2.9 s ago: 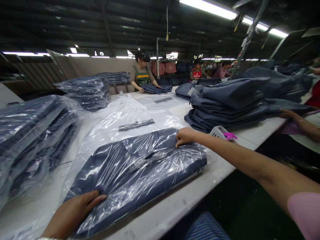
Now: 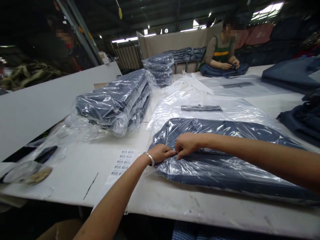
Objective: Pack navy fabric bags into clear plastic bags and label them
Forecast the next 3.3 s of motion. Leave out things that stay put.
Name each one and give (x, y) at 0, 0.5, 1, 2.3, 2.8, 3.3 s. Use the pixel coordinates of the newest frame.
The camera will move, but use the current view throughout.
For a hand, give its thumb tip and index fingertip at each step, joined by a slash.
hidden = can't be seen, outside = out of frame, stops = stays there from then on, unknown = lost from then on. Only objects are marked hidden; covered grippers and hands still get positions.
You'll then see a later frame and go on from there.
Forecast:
navy bag wrapped in clear plastic: (225, 157) (231, 155) (233, 155) (254, 167) hidden (264, 196)
strip of clear tape: (177, 157) (179, 149) hidden hidden hidden hidden
left hand: (177, 153)/(167, 159) (177, 152)/(166, 158) (176, 151)/(166, 153) (224, 186)/(233, 164) unknown
right hand: (179, 159)/(180, 155) (180, 145)/(184, 140) (213, 202)/(201, 193) (262, 185)/(255, 174) unknown

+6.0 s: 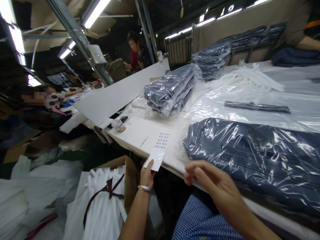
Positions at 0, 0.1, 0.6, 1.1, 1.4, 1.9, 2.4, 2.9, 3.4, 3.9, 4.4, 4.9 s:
white sheet of barcode labels: (159, 150) (159, 155) (167, 169) (169, 164) (168, 165) (168, 164) (166, 170) (162, 144) (161, 141) stops
small barcode sticker: hidden hidden hidden hidden hidden hidden (161, 162) (150, 154) (195, 158) (263, 170) (287, 149) (275, 142)
left hand: (154, 160)/(150, 157) (155, 165)/(154, 162) (155, 178)/(150, 171) (174, 174)/(175, 170) (175, 174)/(176, 172) (172, 172)/(173, 171) (162, 165)/(163, 165) (148, 159)/(147, 158) (193, 169)/(196, 164) (261, 172)/(249, 153) (294, 151)/(274, 138) (263, 140)/(268, 135)

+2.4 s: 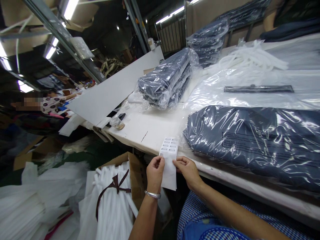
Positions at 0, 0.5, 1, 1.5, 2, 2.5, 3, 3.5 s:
white sheet of barcode labels: (169, 162) (162, 138) (161, 135) stops
small barcode sticker: (162, 155) (150, 149) (195, 148) (266, 154) (291, 129) (277, 124) (273, 128) (271, 131)
left hand: (164, 158)/(164, 158) (149, 154)/(148, 153) (195, 159)/(197, 154) (264, 156)/(251, 139) (298, 131)/(277, 119) (265, 123)/(270, 118) (269, 125)/(279, 126) (268, 131)/(270, 133)
right hand: (172, 160)/(174, 162) (164, 139)/(166, 135) (199, 154)/(198, 151) (279, 160)/(271, 158) (305, 132)/(298, 134) (283, 124)/(283, 127) (276, 128)/(274, 130) (275, 131)/(275, 129)

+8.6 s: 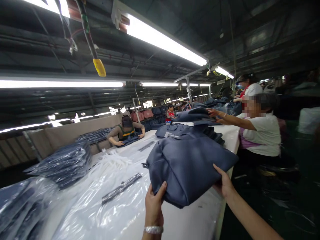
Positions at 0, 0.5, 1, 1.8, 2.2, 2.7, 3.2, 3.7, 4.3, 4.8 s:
navy fabric bag with handles: (189, 167) (163, 231) outside outside outside outside outside outside outside outside
right hand: (212, 165)/(211, 164) outside outside outside outside outside (138, 223)/(133, 224) (130, 218)/(131, 212) outside outside

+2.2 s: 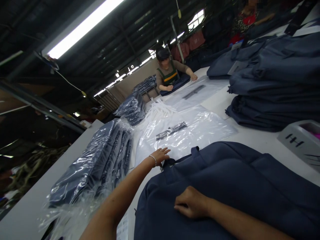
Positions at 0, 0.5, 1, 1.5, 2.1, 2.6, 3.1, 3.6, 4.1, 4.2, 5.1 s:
navy fabric bag with handles: (220, 197) (220, 197) (220, 197) (222, 203) (220, 207) (212, 207) (208, 208) (211, 204) (154, 130) (154, 165) (200, 196)
left hand: (161, 166)/(170, 160) (155, 166)/(157, 162) (167, 183)/(162, 172) (170, 188)/(168, 179) (166, 189)/(167, 181) (212, 225)/(207, 202) (207, 218)/(202, 197) (200, 211)/(196, 191) (162, 190)/(178, 171) (180, 184)/(184, 167) outside/(192, 227)
right hand: (178, 209)/(178, 211) (177, 204)/(177, 207) (181, 172)/(177, 169) (176, 158)/(176, 154) (202, 223)/(192, 210) outside outside outside/(216, 230) outside outside outside/(187, 228)

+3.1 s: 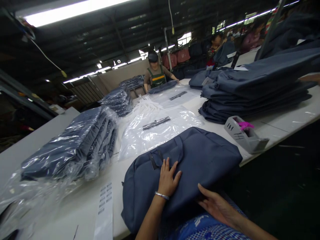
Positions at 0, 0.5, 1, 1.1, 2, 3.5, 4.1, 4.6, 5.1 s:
navy fabric bag with handles: (181, 172) (183, 166) (153, 102) (148, 131) (177, 161) (180, 155) (176, 144) stops
left hand: (180, 173)/(178, 162) (176, 165)/(174, 157) (155, 141)/(165, 134) (166, 141)/(169, 134) (168, 183)/(170, 175) (171, 172)/(172, 162) (158, 142)/(156, 139) (156, 135)/(156, 138) (156, 134)/(155, 132)
right hand: (198, 185)/(193, 182) (188, 179)/(185, 174) (158, 154)/(161, 154) (151, 162)/(153, 161) (178, 197)/(166, 181) (153, 153)/(154, 158) (154, 156)/(159, 161) (156, 140)/(157, 144) (161, 129)/(162, 131)

